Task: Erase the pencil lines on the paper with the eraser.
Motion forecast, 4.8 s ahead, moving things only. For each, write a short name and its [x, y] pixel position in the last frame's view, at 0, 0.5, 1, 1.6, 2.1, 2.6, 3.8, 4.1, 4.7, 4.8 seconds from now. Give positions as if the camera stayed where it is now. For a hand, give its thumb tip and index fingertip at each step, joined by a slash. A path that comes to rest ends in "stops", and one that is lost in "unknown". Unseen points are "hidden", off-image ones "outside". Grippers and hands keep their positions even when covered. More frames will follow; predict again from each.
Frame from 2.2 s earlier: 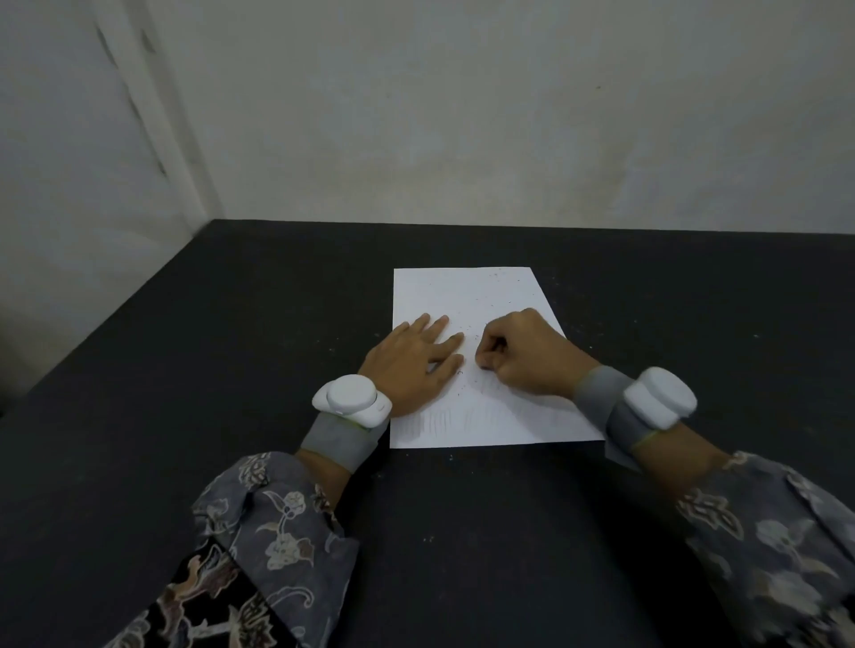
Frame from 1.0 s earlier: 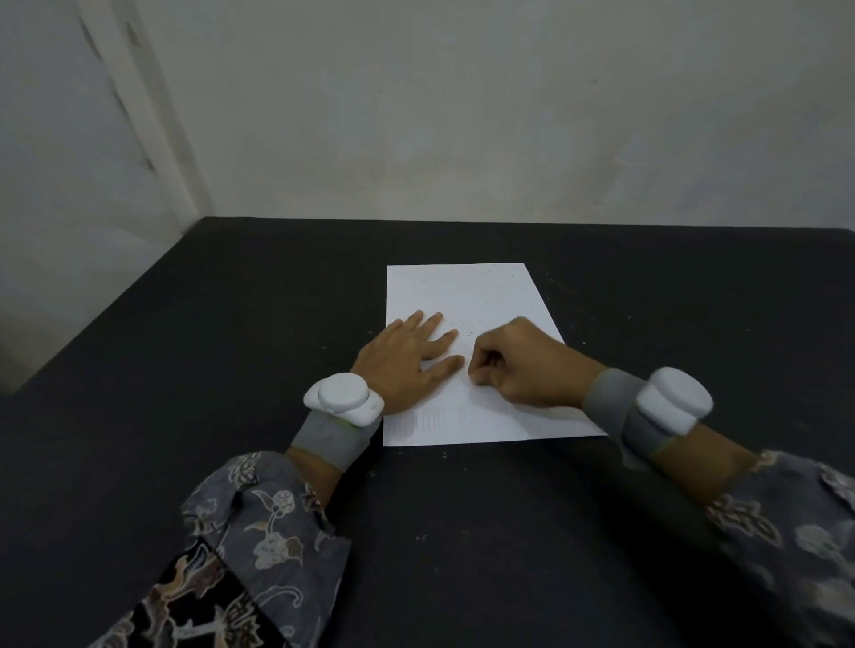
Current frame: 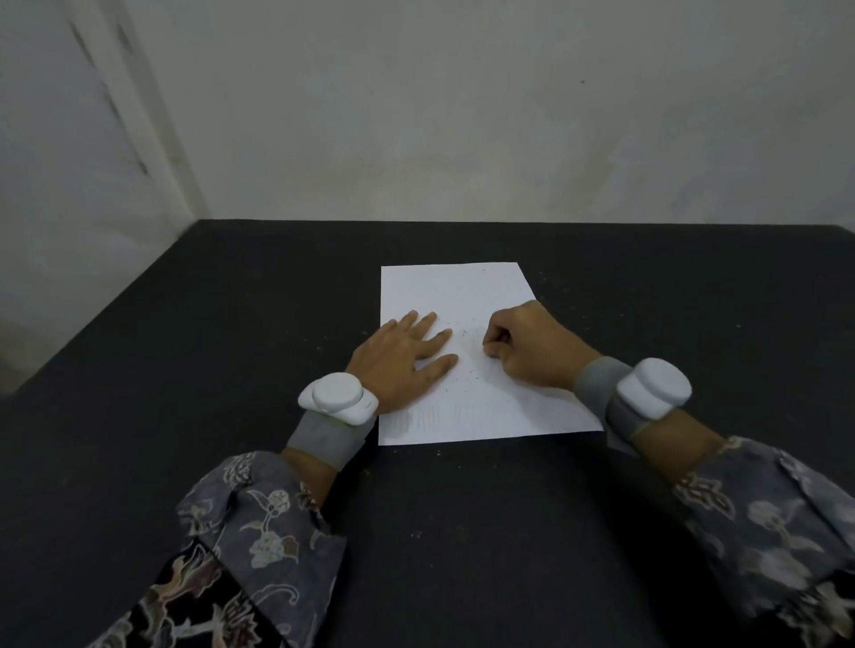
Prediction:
small black eraser: [488, 354] [480, 389] [487, 363] [497, 355] [468, 385] [497, 353] [511, 350] [502, 375] [493, 390] [508, 366]
left hand: [452, 353]/[450, 322] [455, 353]/[452, 321] [454, 354]/[452, 321] [454, 354]/[452, 323] [453, 355]/[453, 323] [450, 355]/[452, 324] [505, 400]/[481, 334] [508, 422]/[486, 337] stops
right hand: [495, 348]/[489, 351] [485, 381]/[479, 383] [496, 356]/[489, 360] [504, 349]/[497, 351] [473, 377]/[468, 382] [501, 344]/[496, 346] [514, 342]/[509, 346] [507, 367]/[497, 369] [494, 382]/[490, 383] [510, 358]/[504, 360]

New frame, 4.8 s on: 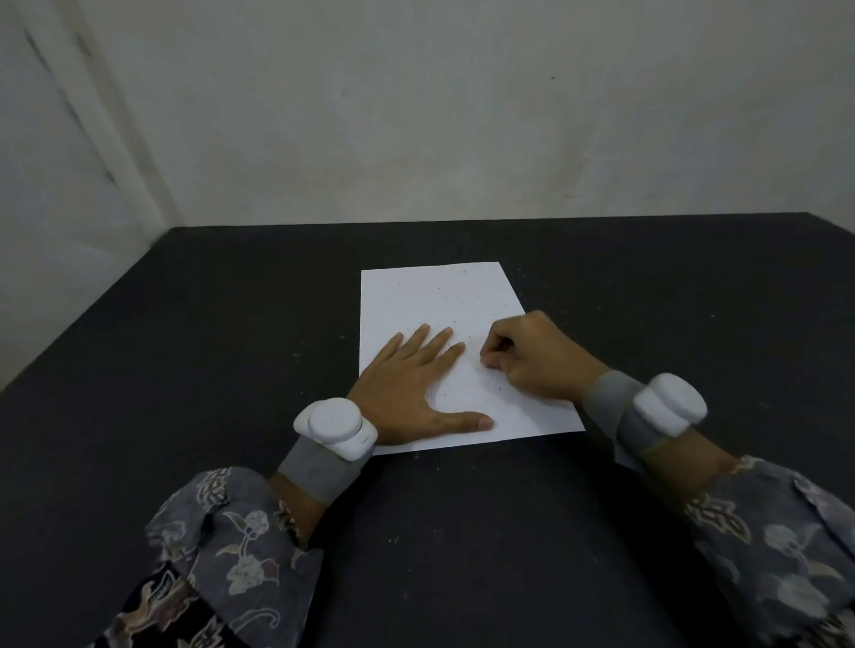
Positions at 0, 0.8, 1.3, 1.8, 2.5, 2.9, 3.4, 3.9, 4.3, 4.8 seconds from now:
small black eraser: [485, 365] [492, 369] [496, 371] [496, 367] [522, 331] [502, 355] [496, 371] [484, 393] [500, 369] [491, 395]
white sheet of paper: [448, 347] [448, 347] [448, 347] [448, 347] [448, 347] [431, 362] stops
left hand: [487, 420]/[464, 337] [486, 420]/[463, 335] [487, 420]/[463, 336] [486, 419]/[461, 336] [484, 427]/[460, 339] [495, 419]/[481, 343] [497, 426]/[482, 345] [500, 428]/[482, 345] stops
right hand: [487, 357]/[481, 358] [495, 362]/[487, 362] [499, 362]/[493, 365] [502, 360]/[494, 362] [526, 326]/[522, 329] [506, 351]/[500, 354] [496, 366]/[489, 363] [488, 383]/[481, 383] [502, 362]/[496, 362] [493, 386]/[487, 388]

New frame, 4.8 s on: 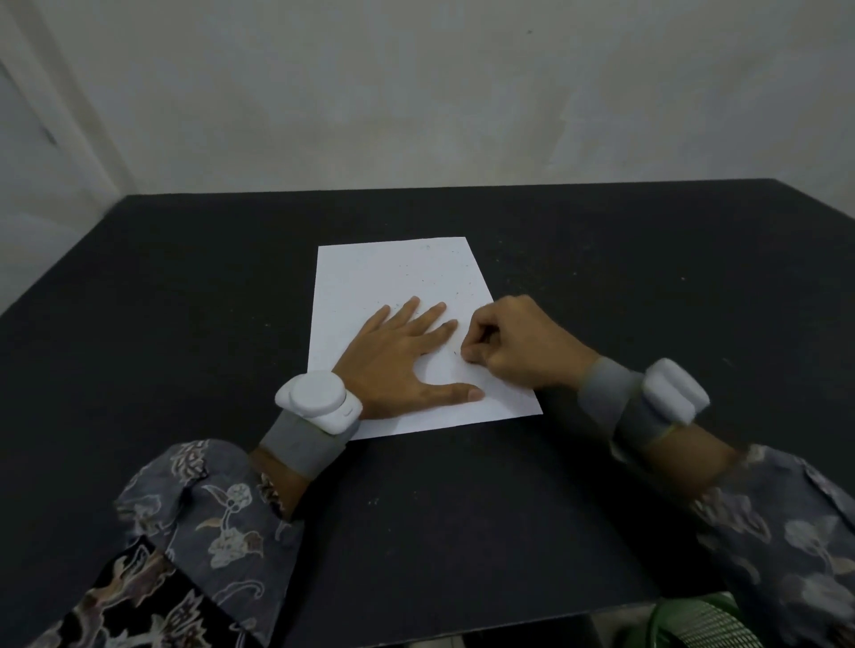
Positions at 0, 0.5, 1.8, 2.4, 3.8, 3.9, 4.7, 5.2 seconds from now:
small black eraser: [468, 359] [488, 330] [488, 351] [493, 357] [506, 283] [498, 288] [441, 363] [466, 318]
white sheet of paper: [406, 329] [406, 329] [406, 329] [406, 329] [406, 322] [405, 322] [436, 325] [436, 325]
left hand: [481, 391]/[460, 312] [479, 389]/[456, 311] [478, 390]/[456, 311] [480, 388]/[455, 311] [355, 301]/[362, 304] [352, 315]/[350, 302] [392, 321]/[390, 294] [389, 318]/[391, 297]
right hand: [470, 350]/[464, 352] [490, 324]/[484, 323] [494, 344]/[488, 344] [497, 348]/[491, 349] [511, 278]/[495, 281] [502, 283]/[486, 289] [436, 357]/[430, 369] [469, 315]/[457, 322]

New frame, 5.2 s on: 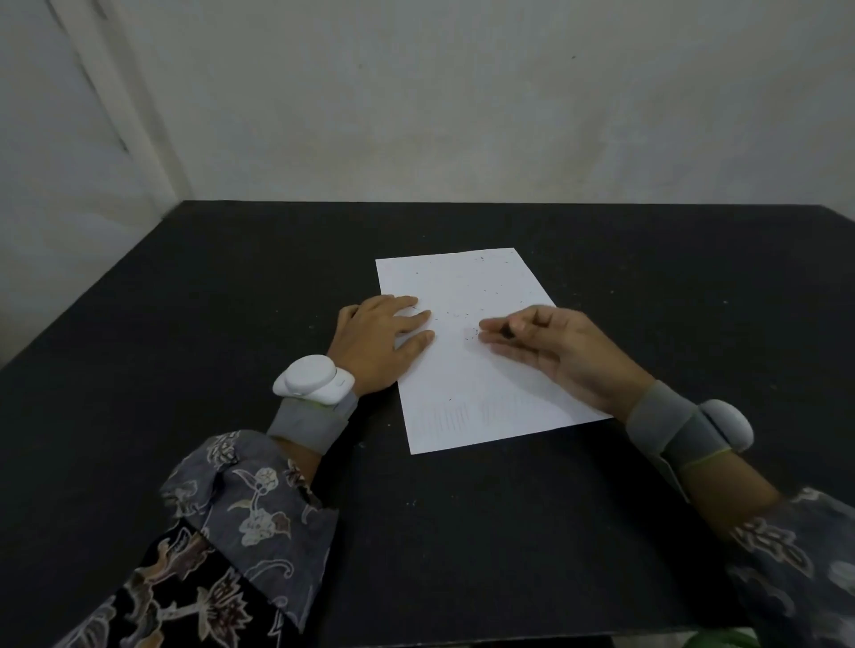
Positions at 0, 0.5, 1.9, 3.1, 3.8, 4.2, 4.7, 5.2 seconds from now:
small black eraser: [508, 330] [475, 381] [476, 375] [529, 351] [509, 362] [513, 384] [499, 379] [495, 364]
left hand: [429, 327]/[430, 307] [456, 351]/[430, 304] [455, 353]/[429, 303] [449, 343]/[431, 304] [460, 354]/[432, 304] stops
right hand: [511, 328]/[499, 334] [470, 376]/[469, 376] [472, 372]/[469, 371] [530, 341]/[517, 351] [508, 358]/[504, 358] [513, 379]/[508, 380] [499, 372]/[494, 374] [494, 361]/[488, 363]

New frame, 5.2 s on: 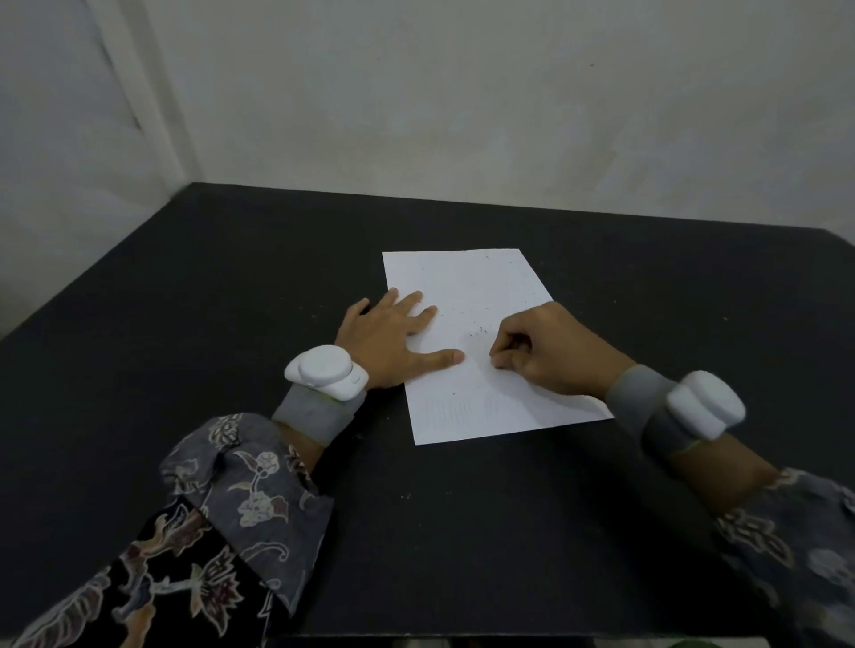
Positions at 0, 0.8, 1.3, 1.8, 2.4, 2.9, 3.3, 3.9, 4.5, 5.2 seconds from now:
small black eraser: [496, 365] [417, 426] [433, 379] [410, 380] [391, 420] [397, 393] [396, 413] [403, 411] [401, 418] [410, 399]
left hand: [460, 353]/[436, 301] [447, 352]/[437, 298] [442, 345]/[436, 298] [427, 341]/[430, 313] [430, 346]/[433, 317] [419, 345]/[433, 314] [422, 338]/[434, 312] stops
right hand: [495, 362]/[488, 363] [414, 423]/[412, 428] [435, 374]/[433, 379] [408, 374]/[403, 372] [390, 407]/[387, 412] [396, 390]/[393, 394] [398, 405]/[395, 408] [402, 403]/[402, 405] [401, 408]/[401, 413] [406, 394]/[405, 396]

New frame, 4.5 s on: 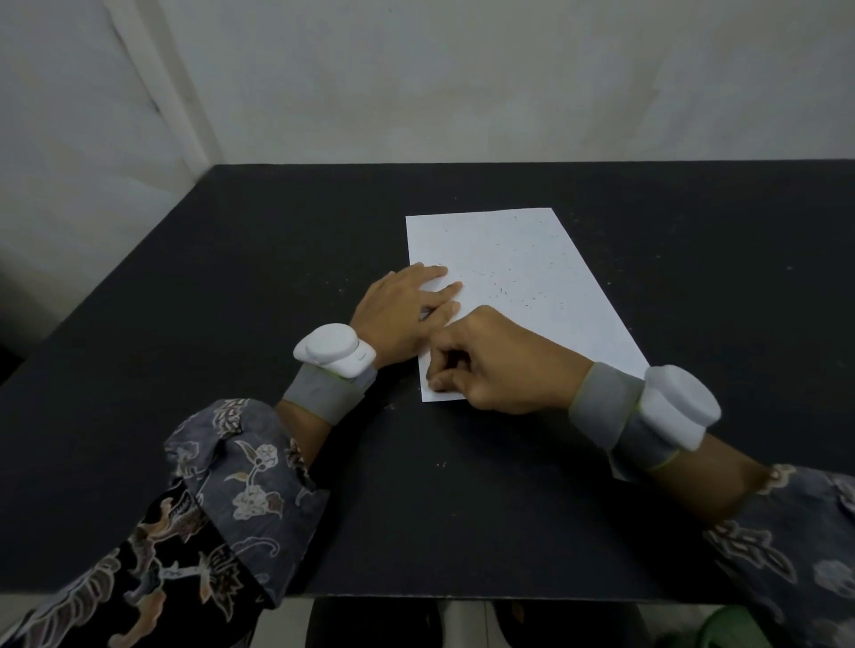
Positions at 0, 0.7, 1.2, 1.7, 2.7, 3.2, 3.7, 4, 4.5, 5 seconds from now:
small black eraser: [433, 387] [441, 368] [443, 386] [442, 363] [450, 372] [439, 415] [448, 380] [456, 368] [470, 368] [469, 386]
left hand: [450, 310]/[461, 278] [451, 305]/[462, 278] [453, 301]/[462, 279] [451, 303]/[462, 278] [454, 298]/[462, 277] [450, 297]/[459, 278] [459, 306]/[462, 277] [461, 316]/[462, 274] [469, 325]/[461, 275] [468, 325]/[464, 277]
right hand: [432, 377]/[432, 382] [436, 363]/[436, 366] [440, 376]/[445, 381] [439, 357]/[439, 360] [448, 363]/[451, 367] [440, 415]/[424, 405] [442, 370]/[442, 373] [450, 360]/[449, 359] [466, 358]/[463, 357] [464, 379]/[463, 377]

